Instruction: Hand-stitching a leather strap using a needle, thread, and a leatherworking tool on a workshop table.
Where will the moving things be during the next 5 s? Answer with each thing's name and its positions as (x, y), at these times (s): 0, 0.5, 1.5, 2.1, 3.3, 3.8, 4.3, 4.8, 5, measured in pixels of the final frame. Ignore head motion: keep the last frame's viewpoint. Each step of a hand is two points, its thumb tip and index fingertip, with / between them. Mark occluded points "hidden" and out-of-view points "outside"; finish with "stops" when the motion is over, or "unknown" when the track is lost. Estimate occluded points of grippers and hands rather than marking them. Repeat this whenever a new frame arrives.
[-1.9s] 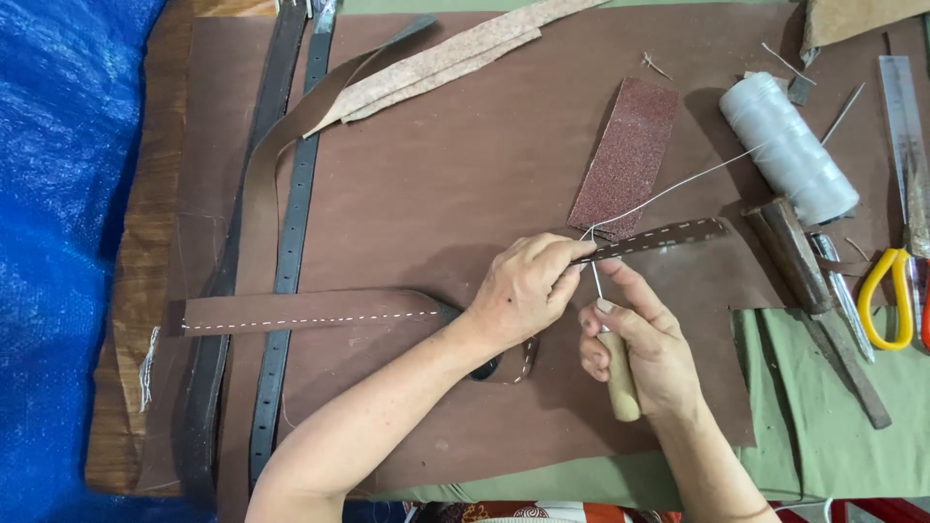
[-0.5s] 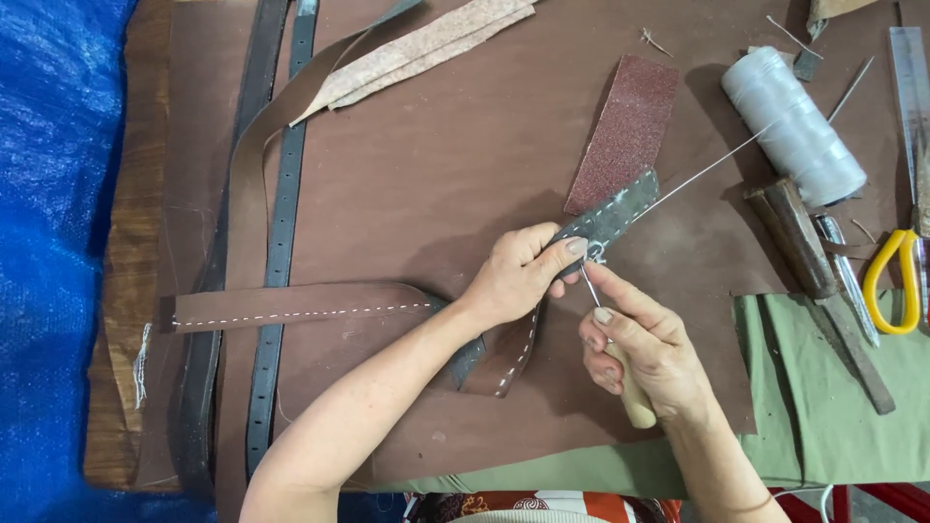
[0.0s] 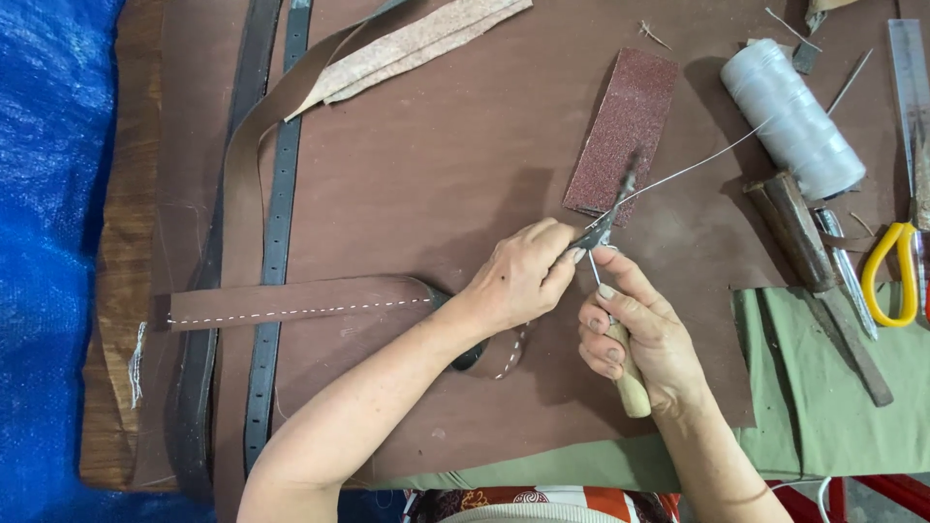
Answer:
brown leather strap with white stitching: (465, 357) (465, 352) (468, 361) (463, 368) (505, 390) (477, 376) (460, 322) (472, 332) (474, 342)
wooden-handled stitching awl: (622, 366) (642, 368) (607, 384) (610, 360) hidden hidden hidden hidden hidden
white sewing thread: (676, 174) (672, 181) (673, 182) (665, 185) (687, 204) (673, 208) (670, 213) stops
left hand: (572, 256)/(574, 252) (566, 261)/(584, 250) (586, 248)/(579, 273) (589, 247)/(590, 275) (608, 316)/(605, 331) (600, 295)/(609, 300) (615, 330)/(606, 338) (630, 367)/(616, 374) (634, 369)/(619, 376)
right hand: (605, 294)/(590, 252) (613, 305)/(595, 260) (582, 310)/(567, 282) (606, 300)/(586, 299) (671, 330)/(654, 349) (623, 319)/(616, 319) (630, 366)/(629, 339) (671, 342)/(650, 368) (672, 341)/(653, 335)

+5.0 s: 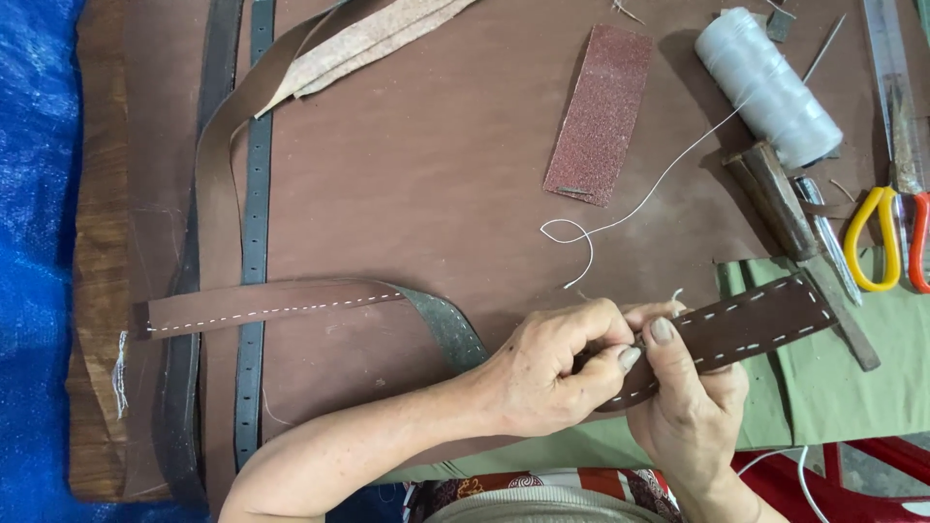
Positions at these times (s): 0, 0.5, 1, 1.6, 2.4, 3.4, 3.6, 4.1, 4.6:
brown leather strap with white stitching: (459, 340) (452, 334) (482, 374) (482, 375) (478, 366) (435, 278) stops
wooden-handled stitching awl: hidden hidden hidden (593, 392) (579, 377) hidden hidden hidden hidden
white sewing thread: (647, 198) (647, 198) (651, 201) (650, 195) (655, 194) (655, 170) (656, 169) (657, 171) (656, 178)
left hand: (619, 358)/(604, 367) (629, 362)/(618, 366) (541, 253)/(554, 246) (559, 232)/(550, 231) (533, 237)/(543, 245) (561, 263)/(577, 232) (550, 265)/(593, 260) (557, 269)/(590, 259) (561, 279)/(593, 262)
right hand: (658, 328)/(639, 322) (672, 341)/(640, 346) (653, 371)/(627, 371) (615, 363)/(602, 385) (580, 372)/(575, 374) (591, 342)/(615, 310) (593, 346)/(612, 318) stops

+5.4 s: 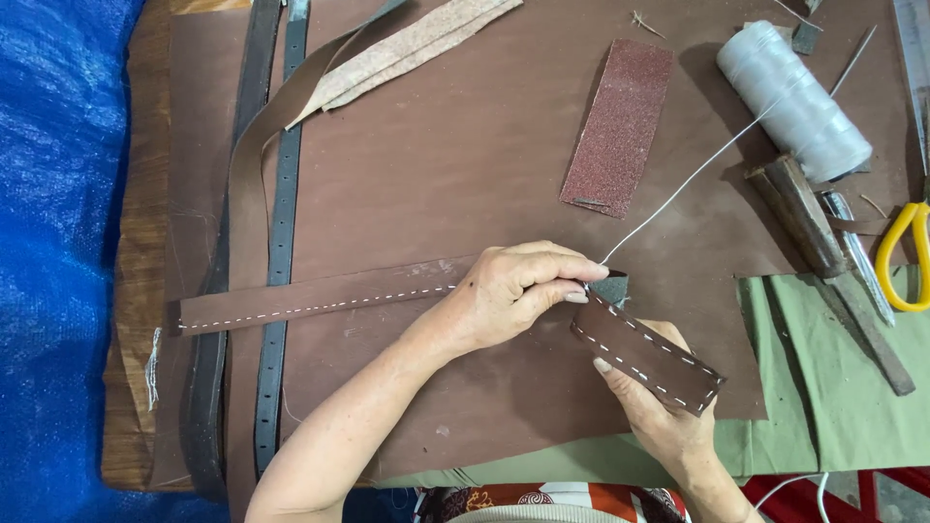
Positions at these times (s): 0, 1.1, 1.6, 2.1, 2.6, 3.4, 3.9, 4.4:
right hand: (603, 359)/(617, 336) (615, 362)/(609, 376) (617, 364)/(610, 378) (617, 359)/(610, 377) (608, 363)/(607, 376) (597, 368)/(597, 369) (597, 367)/(598, 379) (599, 365)/(602, 383)

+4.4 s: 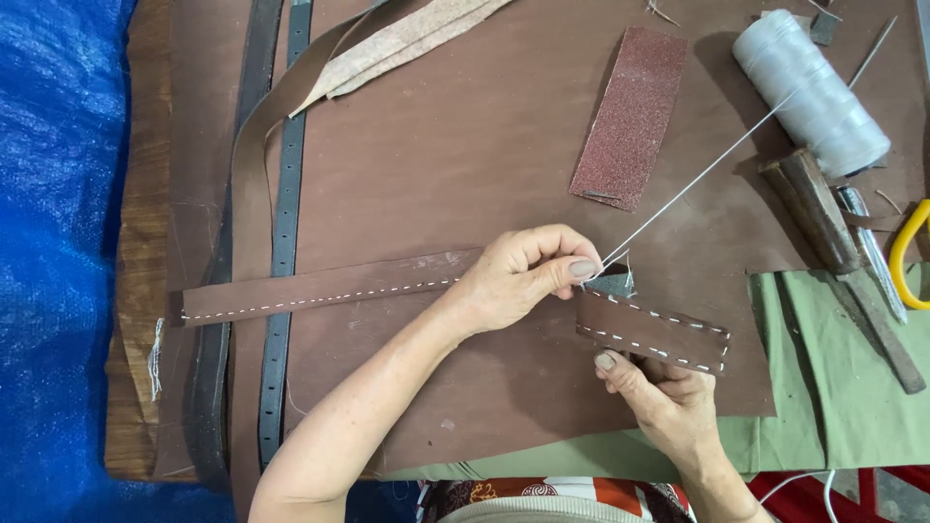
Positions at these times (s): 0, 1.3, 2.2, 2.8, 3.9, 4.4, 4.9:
white sewing thread: (683, 190) (690, 180) (694, 188) (697, 190) (717, 186) (723, 187) (704, 208)
left hand: (588, 265)/(597, 269) (585, 266)/(606, 256) (597, 273)/(615, 242) (596, 280)/(618, 243) (609, 291)/(615, 227) (605, 301)/(625, 229) (611, 305)/(624, 234)
right hand: (604, 359)/(607, 377) (582, 328)/(588, 307) (617, 294)/(622, 270) (646, 285)/(637, 268) (624, 268)/(618, 264) (627, 283)/(616, 268) (648, 306)/(639, 302)

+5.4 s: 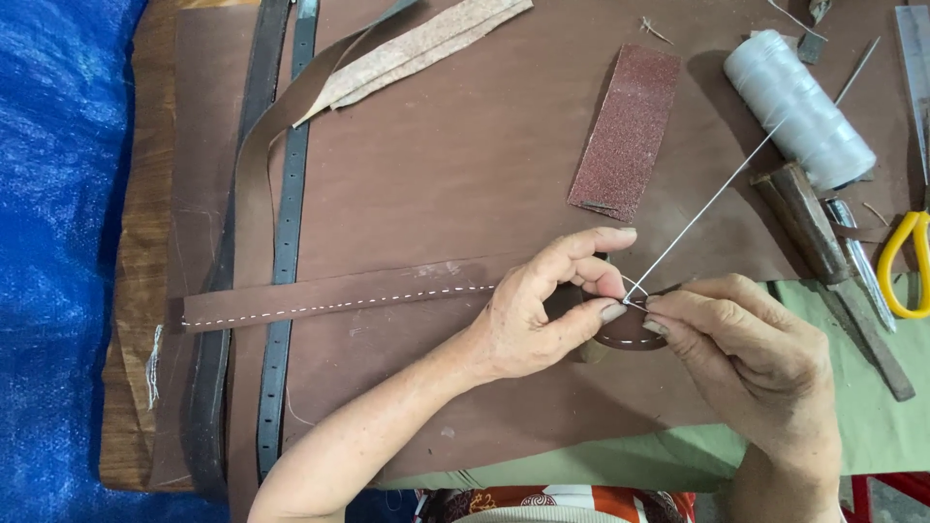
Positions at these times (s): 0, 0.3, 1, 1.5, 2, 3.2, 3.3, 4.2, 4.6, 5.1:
brown leather strap with white stitching: (471, 275) (470, 275) (474, 276) (476, 274) (476, 271) (464, 277) (465, 277) (472, 282) (470, 281) (429, 326)
wooden-handled stitching awl: (590, 352) (590, 352) (590, 352) (590, 352) hidden (607, 330) (607, 336) (613, 399) (613, 422) (626, 409)
white sewing thread: (697, 218) (700, 219) (703, 216) (709, 215) (712, 217) (697, 185) (694, 187) (686, 182) (700, 185) (694, 196)
left hand: (608, 306)/(626, 236) (615, 309)/(632, 244) (625, 314)/(636, 302) (624, 318)/(649, 292) (622, 322)/(656, 281) (593, 263)/(601, 247) (587, 264)/(597, 255) (618, 319)/(609, 261) (584, 273)/(585, 258) (580, 259)/(566, 285)
right hand: (659, 322)/(656, 311) (651, 321)/(648, 317) (656, 297)/(654, 296) (663, 293)/(664, 296) (677, 264)/(681, 265) (586, 327)/(608, 305) (601, 329)/(597, 327) (605, 348)/(611, 348) (594, 360)/(598, 280) (605, 345)/(593, 275)

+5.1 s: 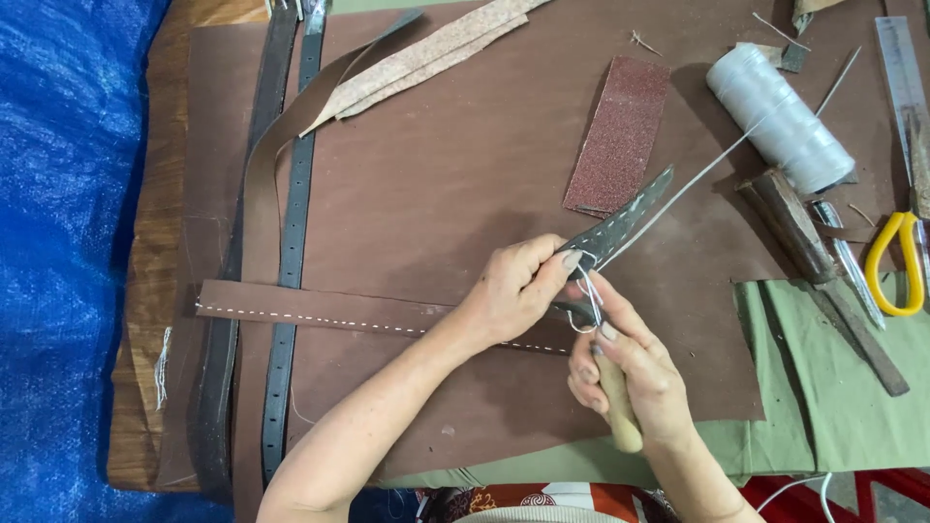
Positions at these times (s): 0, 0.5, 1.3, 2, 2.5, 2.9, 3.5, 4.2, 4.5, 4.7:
brown leather strap with white stitching: (429, 321) (434, 320) (453, 316) (412, 333) (427, 316) (420, 314) (427, 306) (429, 299) (415, 303) (414, 303)
wooden-handled stitching awl: (616, 395) (623, 389) (596, 366) (617, 357) (595, 336) (580, 339) (578, 321) (581, 319) (612, 315) (617, 317)
white sewing thread: (679, 193) (676, 191) (675, 196) (688, 193) (687, 191) (672, 182) (673, 172) (672, 163) stops
left hand: (573, 255)/(559, 281) (567, 273)/(591, 252) (575, 275)/(597, 258) (568, 235)/(568, 221) (557, 203)/(554, 203) (548, 197)/(549, 203) (549, 199)/(548, 203) (553, 200)/(550, 209) (549, 197)/(552, 212) (547, 196)/(557, 212)
right hand: (598, 337)/(586, 271) (605, 329)/(588, 266) (597, 336)/(588, 286) (587, 279)/(580, 249) (569, 261)/(559, 212) (560, 259)/(556, 217) (563, 272)/(558, 223) (566, 270)/(559, 223) (581, 250)/(559, 211) (586, 252)/(562, 212)

